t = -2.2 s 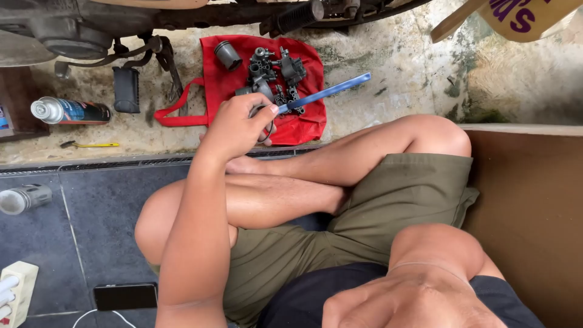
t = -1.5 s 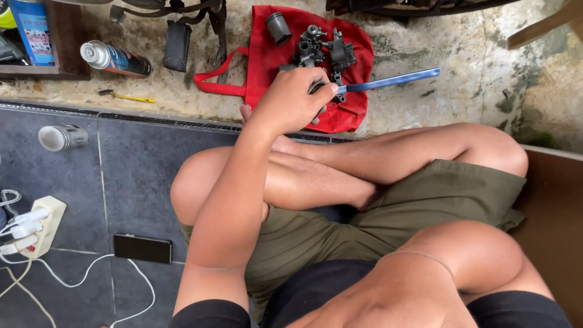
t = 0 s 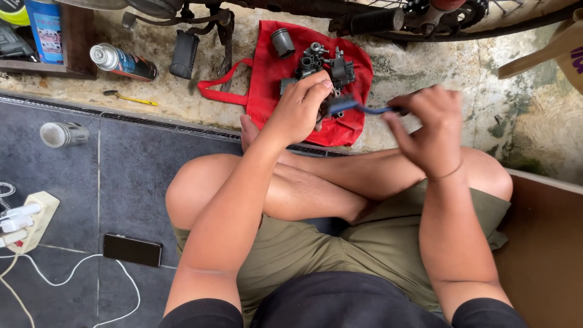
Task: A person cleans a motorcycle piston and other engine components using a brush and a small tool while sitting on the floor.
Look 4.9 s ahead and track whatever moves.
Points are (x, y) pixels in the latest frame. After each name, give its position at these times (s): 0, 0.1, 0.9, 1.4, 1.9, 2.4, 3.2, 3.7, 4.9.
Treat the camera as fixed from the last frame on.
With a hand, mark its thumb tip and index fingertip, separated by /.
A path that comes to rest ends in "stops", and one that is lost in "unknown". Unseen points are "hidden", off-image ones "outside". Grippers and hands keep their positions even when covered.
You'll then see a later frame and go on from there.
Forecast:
blue-handled wire brush: (375, 110) (368, 111) (361, 118) (390, 102) (394, 98) (370, 108) (373, 113) (393, 98) (384, 115)
thin black piston ring: hidden hidden (329, 103) (327, 112) (331, 106) (328, 105) (325, 105) (325, 108) (332, 117)
left hand: (329, 82)/(328, 104) (331, 83)/(331, 105) (329, 85)/(333, 101) (333, 89)/(337, 104) (332, 84)/(340, 109) (330, 84)/(338, 101) (328, 86)/(337, 104) (324, 90)/(333, 110) (341, 89)/(331, 122)
right hand: (382, 112)/(388, 104) (374, 110)/(381, 105) (371, 114)/(379, 111) (398, 105)/(413, 98) (403, 102)/(416, 93) (381, 105)/(392, 102) (383, 111)/(394, 106) (401, 98)/(415, 93) (395, 116)/(407, 105)

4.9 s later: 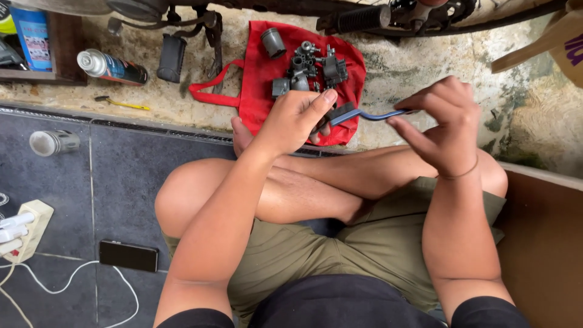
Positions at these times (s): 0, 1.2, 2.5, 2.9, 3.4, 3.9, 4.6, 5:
blue-handled wire brush: (375, 118) (391, 111) (404, 105) (419, 88) (426, 99) (380, 137) (375, 135) (386, 129)
grey metal piston: hidden hidden (291, 119) (313, 90) (331, 113) (319, 127) (320, 132) (320, 131)
left hand: (329, 94)/(321, 127) (337, 101)/(348, 124) (299, 128)/(281, 124) (319, 102)/(302, 95) (325, 123)/(336, 88) (309, 131)/(333, 109) (337, 146)/(338, 126) (329, 144)/(336, 118)
right hand: (387, 119)/(398, 107) (393, 112)/(412, 96) (410, 108)/(422, 99) (424, 92)/(431, 91) (432, 112)/(427, 105) (396, 139)/(385, 130) (384, 136)/(376, 132) (392, 128)/(391, 128)

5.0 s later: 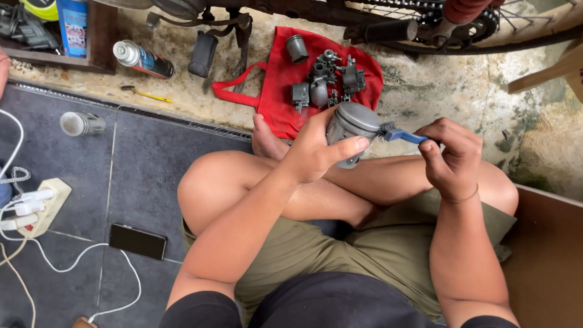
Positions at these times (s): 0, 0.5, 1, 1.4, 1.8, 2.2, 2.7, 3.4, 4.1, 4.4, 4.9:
blue-handled wire brush: (412, 138) (413, 141) (405, 146) (415, 137) (398, 140) (411, 135) (408, 140) (411, 143) (415, 141) (410, 140) (418, 132)
left hand: (360, 145)/(367, 122) (363, 145)/(369, 122) (366, 150)/(370, 121) (368, 152)/(360, 113) (374, 148)/(359, 111) (366, 143)/(361, 114) (372, 153)/(364, 117) (368, 151)/(366, 119) (365, 150)/(367, 113) (365, 148)/(363, 108) (375, 152)/(367, 112)
right hand: (418, 137)/(415, 137) (418, 139)/(417, 140) (411, 145)/(411, 142) (421, 137)/(421, 136) (410, 139)/(404, 137) (422, 134)/(413, 134) (418, 140)/(406, 133) (418, 140)/(412, 137) (420, 139)/(418, 138) (415, 139)/(412, 138) (427, 124)/(424, 132)

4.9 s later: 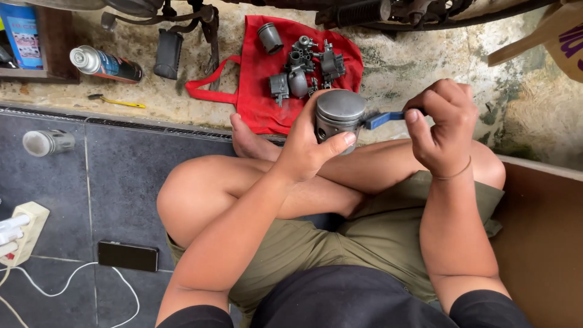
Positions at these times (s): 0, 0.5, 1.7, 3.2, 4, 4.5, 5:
blue-handled wire brush: (398, 116) (397, 115) (395, 113) (388, 130) (388, 125) (385, 120) (392, 109)
left hand: (356, 141)/(345, 99) (357, 144)/(349, 105) (359, 141)/(350, 106) (354, 135)/(348, 103) (365, 146)/(350, 99) (368, 142)/(344, 99) (367, 138)/(343, 94)
right hand: (406, 108)/(404, 115) (386, 110)/(407, 114) (384, 106)/(402, 114) (372, 128)/(394, 128) (376, 118)/(398, 125) (372, 112)/(392, 122) (384, 100)/(401, 113)

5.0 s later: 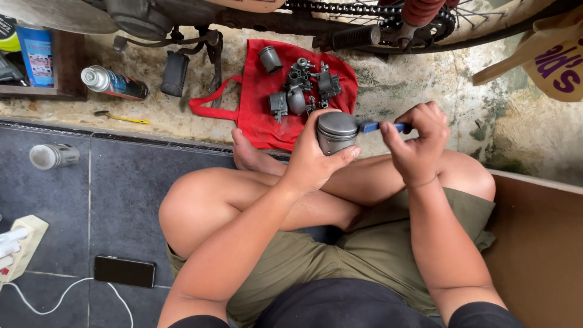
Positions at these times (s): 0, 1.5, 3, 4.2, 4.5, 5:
blue-handled wire brush: (387, 127) (374, 136) (391, 132) (386, 135) (379, 134) (386, 121)
left hand: (364, 153)/(342, 112) (365, 151)/(343, 116) (370, 158)/(350, 118) (371, 153)/(347, 115) (360, 147)/(344, 107) (357, 145)/(337, 100)
right hand: (379, 118)/(396, 130) (362, 128)/(383, 138) (383, 126)/(399, 134) (376, 128)/(393, 137) (369, 128)/(388, 136) (382, 117)/(395, 128)

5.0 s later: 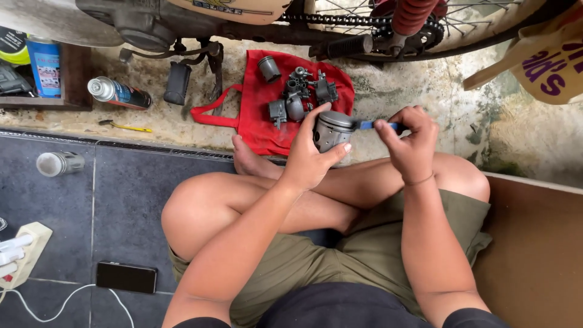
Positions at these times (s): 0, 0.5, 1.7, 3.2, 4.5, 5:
blue-handled wire brush: (381, 125) (377, 126) (365, 137) (374, 125) (372, 133) (367, 132)
left hand: (353, 149)/(332, 105) (348, 149)/(331, 106) (335, 139)/(322, 96) (325, 129)/(334, 118) (357, 148)/(342, 120) (343, 137)/(336, 119)
right hand: (377, 120)/(390, 131) (371, 120)/(383, 133) (354, 131)/(370, 141) (370, 120)/(381, 133) (363, 128)/(376, 138) (359, 126)/(373, 137)

